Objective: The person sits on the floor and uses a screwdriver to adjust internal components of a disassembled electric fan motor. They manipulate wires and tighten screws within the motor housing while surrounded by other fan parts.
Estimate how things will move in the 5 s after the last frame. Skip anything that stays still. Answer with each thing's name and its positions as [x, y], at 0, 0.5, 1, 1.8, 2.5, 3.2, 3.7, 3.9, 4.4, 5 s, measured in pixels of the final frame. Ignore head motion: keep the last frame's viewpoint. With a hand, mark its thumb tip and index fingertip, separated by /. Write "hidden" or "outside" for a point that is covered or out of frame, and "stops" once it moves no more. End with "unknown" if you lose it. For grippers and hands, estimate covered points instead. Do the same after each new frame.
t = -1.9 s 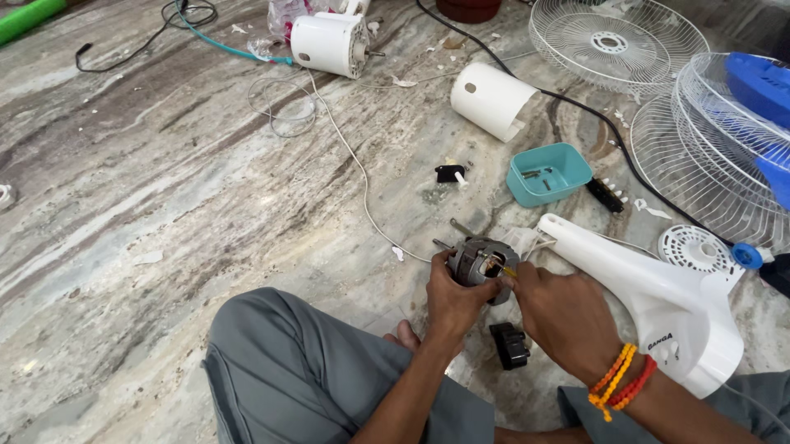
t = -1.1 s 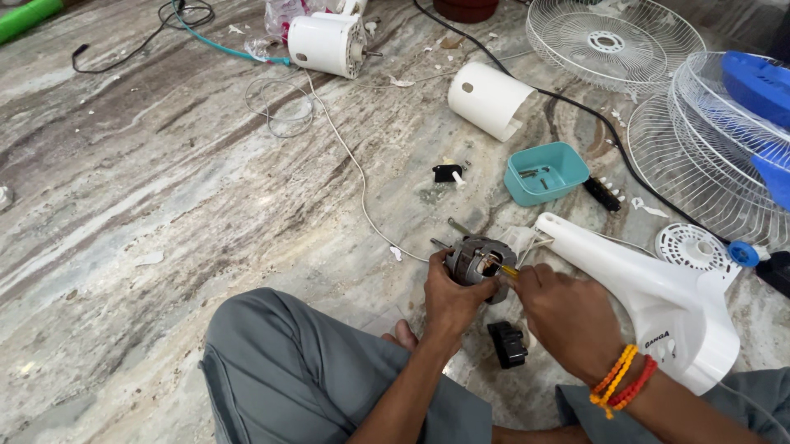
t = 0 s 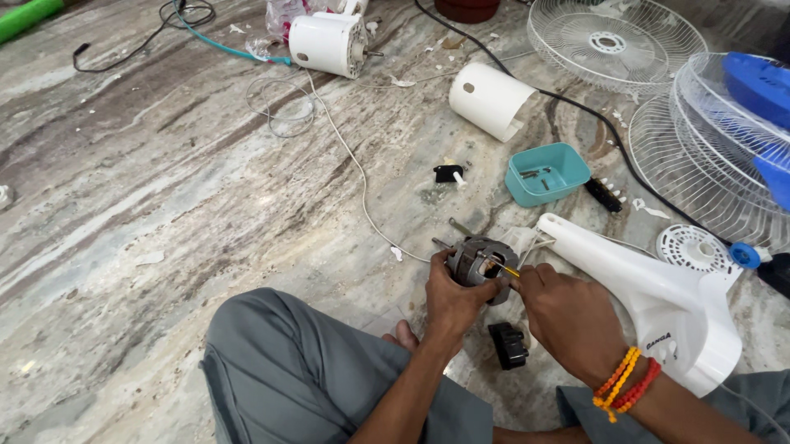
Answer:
yellow-handled screwdriver: [510, 271] [518, 279] [513, 272] [531, 282] [519, 272] [520, 278] [527, 286] [516, 275] [527, 283] [519, 278]
right hand: [520, 290]/[531, 288] [525, 273]/[518, 293] [531, 295]/[533, 283] [529, 290]/[538, 283] [534, 273]/[537, 286] [523, 286]/[541, 294] [522, 291]/[532, 282] [520, 294]/[536, 297] [537, 279]/[535, 287] [525, 290]/[541, 293]

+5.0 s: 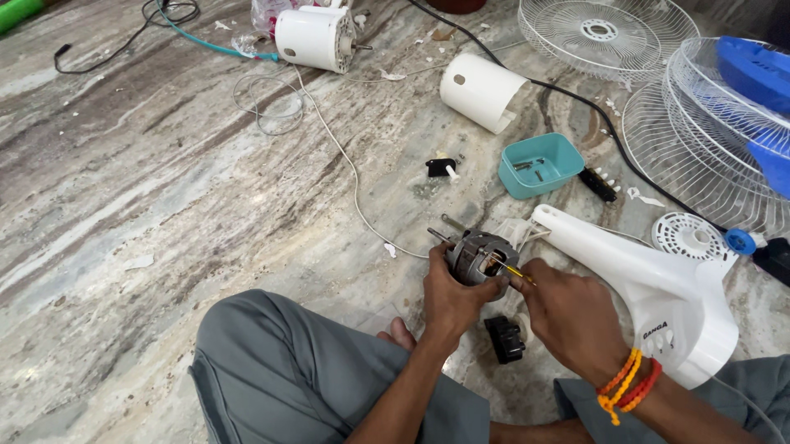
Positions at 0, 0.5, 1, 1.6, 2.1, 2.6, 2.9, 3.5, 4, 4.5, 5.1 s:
yellow-handled screwdriver: [513, 271] [517, 272] [510, 272] [516, 280] [510, 274] [513, 273] [525, 283] [515, 276] [524, 280] [513, 275] [519, 281]
right hand: [520, 284]/[536, 286] [526, 282]/[531, 283] [517, 293]/[530, 289] [527, 277]/[519, 297] [519, 299]/[529, 292] [524, 276]/[522, 294] [521, 294]/[534, 289] [521, 292]/[538, 301] [522, 292]/[532, 286] [522, 300]/[527, 287] [530, 281]/[519, 293]

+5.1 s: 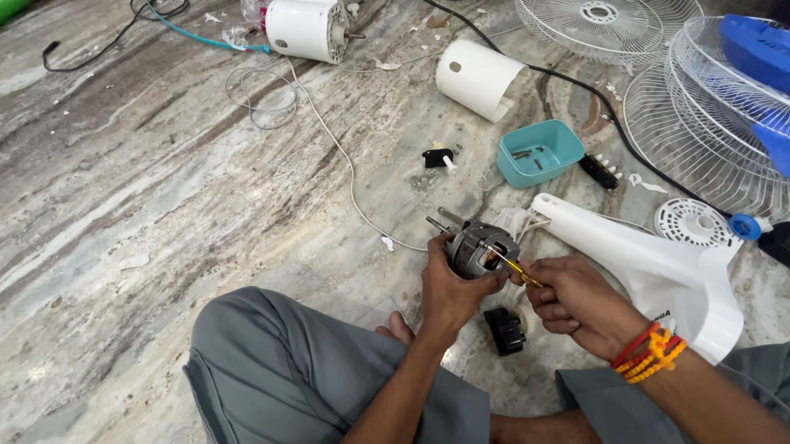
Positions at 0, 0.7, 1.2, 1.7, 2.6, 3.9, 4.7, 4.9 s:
right hand: [527, 269]/[516, 281] [521, 276]/[526, 278] [524, 280]/[535, 279] [520, 278]/[534, 285] [524, 277]/[539, 283] [529, 267]/[534, 283] [521, 277]/[542, 285] [534, 272]/[532, 281]

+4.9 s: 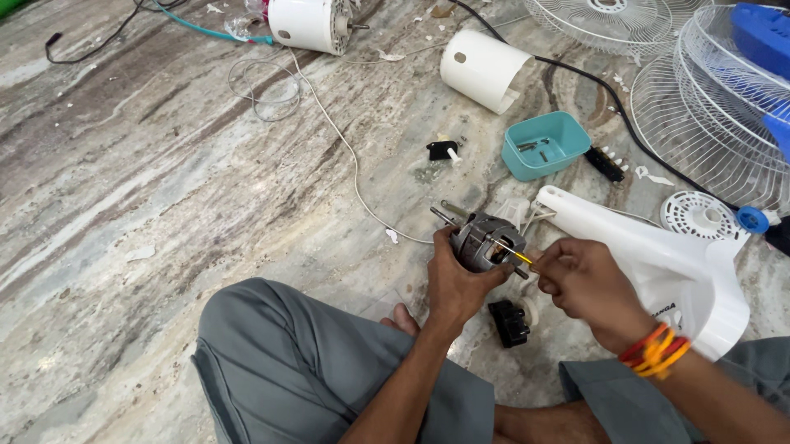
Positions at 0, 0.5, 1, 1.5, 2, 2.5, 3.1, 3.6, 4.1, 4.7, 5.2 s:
right hand: [538, 264]/[536, 273] [530, 277]/[545, 275] [536, 263]/[527, 283] [523, 280]/[539, 281] [535, 257]/[528, 277] [520, 280]/[531, 276] [521, 275]/[533, 267] [519, 264]/[529, 268] [514, 265]/[525, 258] [526, 264]/[516, 280] [517, 272]/[535, 273]

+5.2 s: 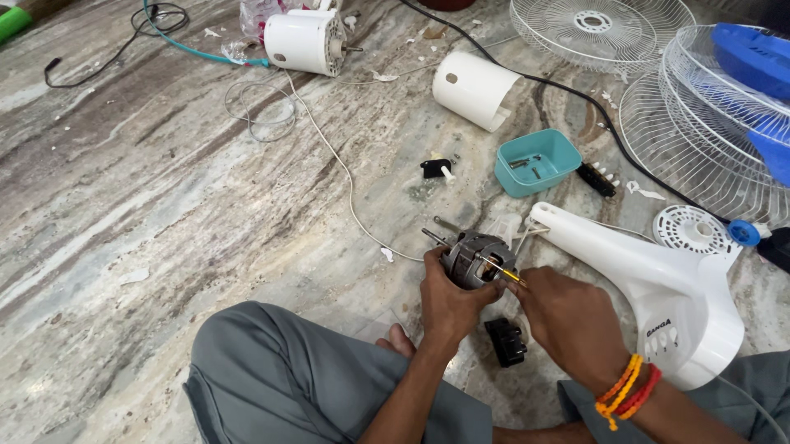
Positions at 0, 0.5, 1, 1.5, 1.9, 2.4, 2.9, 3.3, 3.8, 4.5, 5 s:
right hand: [513, 291]/[530, 292] [520, 276]/[513, 300] [516, 295]/[530, 296] [525, 279]/[523, 296] [516, 298]/[525, 293] [526, 278]/[518, 297] [521, 297]/[533, 297] [524, 281]/[517, 302] [519, 295]/[532, 297] [524, 299]/[527, 298] [519, 292]/[527, 297]

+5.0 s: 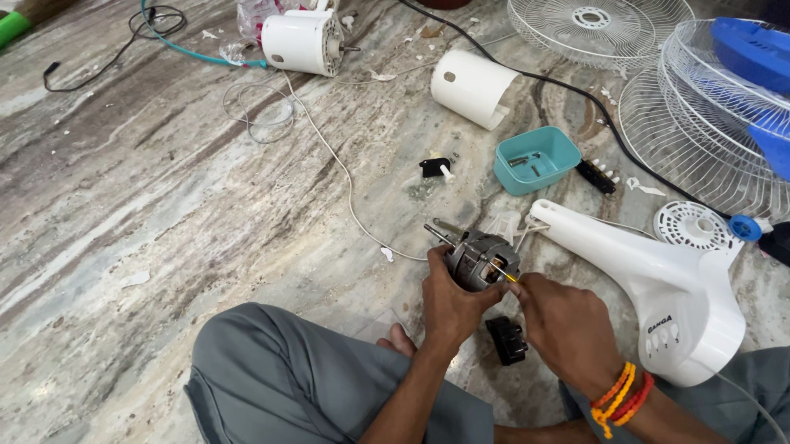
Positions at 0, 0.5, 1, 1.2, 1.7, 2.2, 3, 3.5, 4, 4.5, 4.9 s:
yellow-handled screwdriver: [509, 276] [522, 286] [508, 275] [518, 285] [512, 276] [521, 287] [511, 276] [512, 276] [505, 270] [520, 284] [507, 272]
right hand: [517, 291]/[526, 296] [520, 295]/[526, 290] [514, 285]/[522, 292] [525, 275]/[523, 308] [517, 293]/[535, 300] [527, 277]/[520, 307] [520, 277]/[518, 304] [515, 292]/[531, 294] [513, 274]/[521, 293] [516, 290]/[526, 283] [511, 286]/[529, 296]

